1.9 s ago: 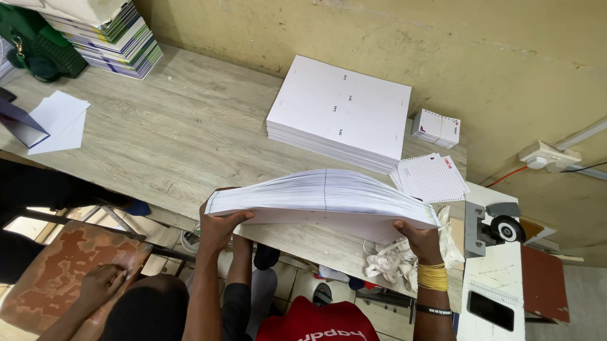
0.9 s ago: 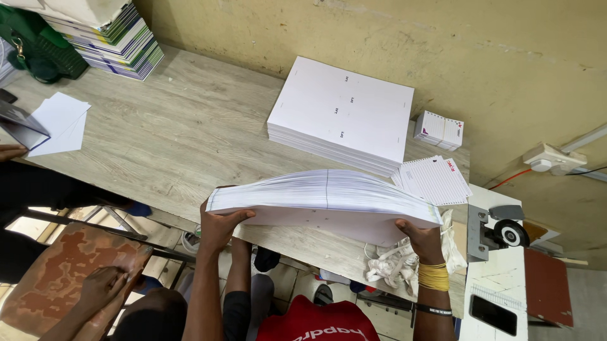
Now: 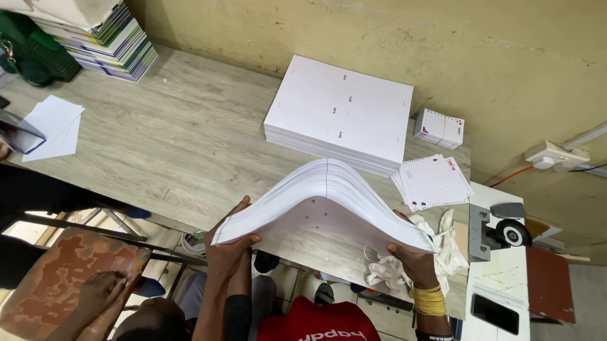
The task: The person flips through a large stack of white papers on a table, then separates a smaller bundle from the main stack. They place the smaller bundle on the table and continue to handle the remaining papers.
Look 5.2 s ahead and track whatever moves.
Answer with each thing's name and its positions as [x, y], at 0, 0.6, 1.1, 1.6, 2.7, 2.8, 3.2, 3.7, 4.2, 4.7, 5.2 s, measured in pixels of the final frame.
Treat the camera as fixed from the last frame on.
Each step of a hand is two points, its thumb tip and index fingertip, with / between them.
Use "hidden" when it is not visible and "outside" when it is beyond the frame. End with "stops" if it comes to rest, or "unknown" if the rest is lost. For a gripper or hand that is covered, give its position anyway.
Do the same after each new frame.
left hand: [263, 242]/[244, 207] [279, 253]/[258, 222] [247, 197]/[234, 188] [242, 216]/[221, 176] [243, 202]/[220, 172] [242, 200]/[220, 175] [242, 224]/[230, 202] [247, 229]/[234, 206] [241, 216]/[229, 192] [250, 212]/[236, 188] [248, 211]/[231, 182]
right hand: [390, 250]/[397, 217] [381, 252]/[393, 224] [407, 211]/[426, 186] [405, 220]/[416, 179] [395, 213]/[400, 198] [398, 209]/[394, 203] [392, 241]/[391, 219] [396, 238]/[397, 223] [410, 224]/[412, 202] [400, 221]/[417, 194] [401, 222]/[411, 187]

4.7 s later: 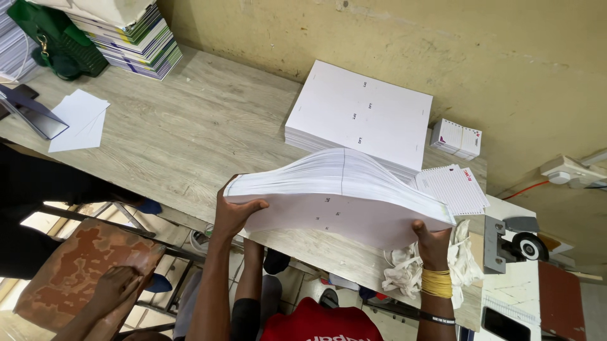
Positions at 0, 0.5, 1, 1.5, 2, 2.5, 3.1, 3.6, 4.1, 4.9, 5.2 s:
left hand: [271, 212]/[257, 188] [269, 211]/[254, 182] [262, 220]/[249, 193] [265, 205]/[250, 182] [258, 213]/[239, 178] [259, 221]/[240, 187] [258, 205]/[248, 189] [261, 215]/[224, 199] [274, 247]/[258, 223] [275, 210]/[257, 183] [270, 212]/[249, 181]
right hand: [418, 228]/[435, 202] [420, 229]/[429, 195] [415, 240]/[423, 206] [422, 224]/[428, 197] [419, 233]/[433, 201] [417, 236]/[435, 205] [409, 222]/[428, 241] [406, 228]/[430, 253] [405, 271]/[411, 253] [413, 231]/[427, 203] [422, 229]/[436, 203]

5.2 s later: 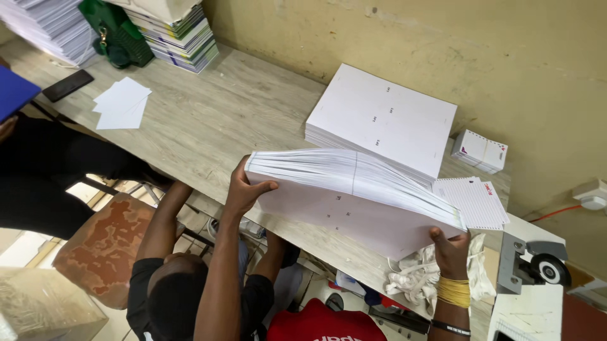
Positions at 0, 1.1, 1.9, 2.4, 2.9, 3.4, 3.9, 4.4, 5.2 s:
left hand: [282, 198]/[267, 168] [276, 206]/[258, 168] [279, 202]/[261, 171] [278, 200]/[260, 169] [286, 203]/[265, 170] [280, 219]/[273, 194] [285, 202]/[276, 195] [292, 215]/[280, 189] [278, 195]/[270, 169]
right hand: [432, 235]/[449, 211] [426, 228]/[452, 203] [426, 225]/[449, 202] [426, 228]/[442, 207] [426, 230]/[445, 212] [417, 253]/[417, 242] [420, 241]/[426, 234] [408, 252]/[409, 240] [429, 231]/[445, 211]

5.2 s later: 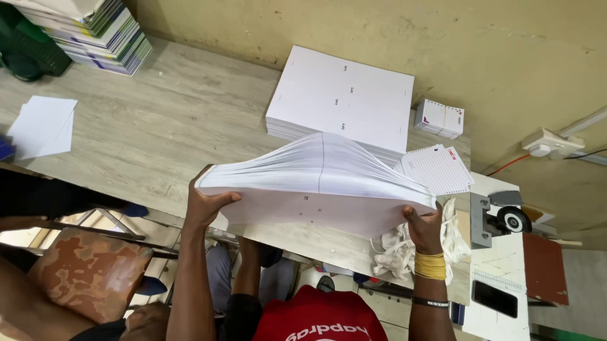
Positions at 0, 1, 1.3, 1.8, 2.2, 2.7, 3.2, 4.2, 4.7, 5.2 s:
left hand: [249, 204]/[234, 176] [249, 201]/[231, 180] [264, 213]/[240, 193] [253, 212]/[232, 185] [254, 194]/[232, 177] [250, 211]/[230, 187] [249, 214]/[225, 184] [251, 201]/[222, 198] [256, 218]/[243, 190] [250, 192]/[237, 182]
right hand: [407, 210]/[418, 187] [394, 219]/[440, 185] [387, 229]/[390, 230] [399, 216]/[409, 193] [404, 204]/[418, 182] [395, 210]/[403, 196] [407, 206]/[414, 186] [399, 214]/[407, 236] [397, 225]/[402, 210] [412, 202]/[430, 176]

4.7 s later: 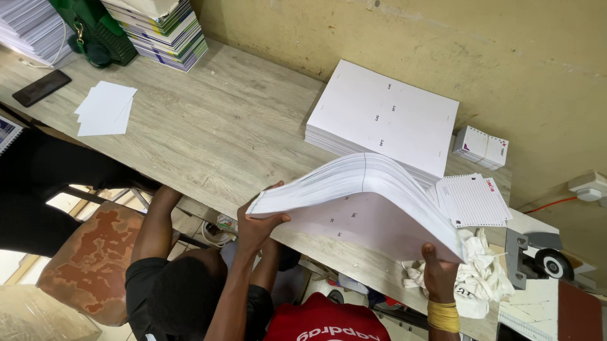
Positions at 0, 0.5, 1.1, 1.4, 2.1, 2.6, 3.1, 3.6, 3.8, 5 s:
left hand: [292, 221]/[281, 193] [288, 195]/[276, 185] [280, 211]/[256, 178] [281, 220]/[268, 209] [283, 197]/[272, 182] [279, 224]/[267, 217] [293, 196]/[280, 183] [293, 207]/[276, 204] [292, 202]/[277, 200] [292, 205]/[276, 192]
right hand: [428, 250]/[433, 236] [446, 229]/[468, 205] [447, 238]/[456, 211] [430, 267]/[427, 246] [445, 227]/[452, 206] [428, 266]/[424, 252] [440, 223]/[436, 238] [452, 236]/[456, 213] [460, 228]/[459, 211] [455, 224]/[463, 203]

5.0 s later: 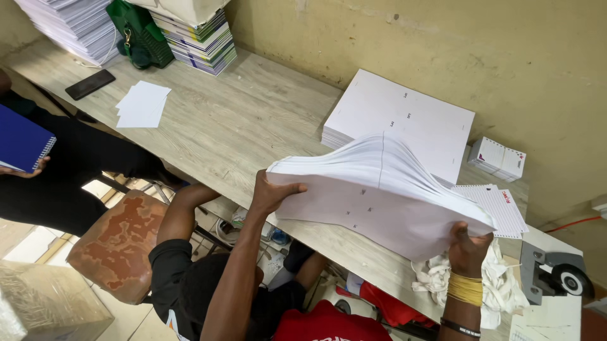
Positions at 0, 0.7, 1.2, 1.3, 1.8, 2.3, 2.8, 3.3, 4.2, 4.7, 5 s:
left hand: [307, 196]/[293, 183] [306, 193]/[278, 163] [304, 197]/[274, 168] [308, 190]/[284, 163] [305, 194]/[275, 175] [298, 209]/[294, 187] [300, 195]/[287, 176] [308, 196]/[291, 171] [300, 215]/[269, 198] [308, 187]/[299, 180] [306, 192]/[294, 170]
right hand: [466, 227]/[476, 207] [460, 228]/[461, 213] [449, 237]/[454, 234] [454, 227]/[460, 211] [450, 233]/[450, 230] [448, 255]/[450, 229] [461, 238]/[476, 218] [463, 236]/[470, 214] [444, 256]/[446, 239] [458, 227]/[490, 200] [455, 229]/[472, 209]

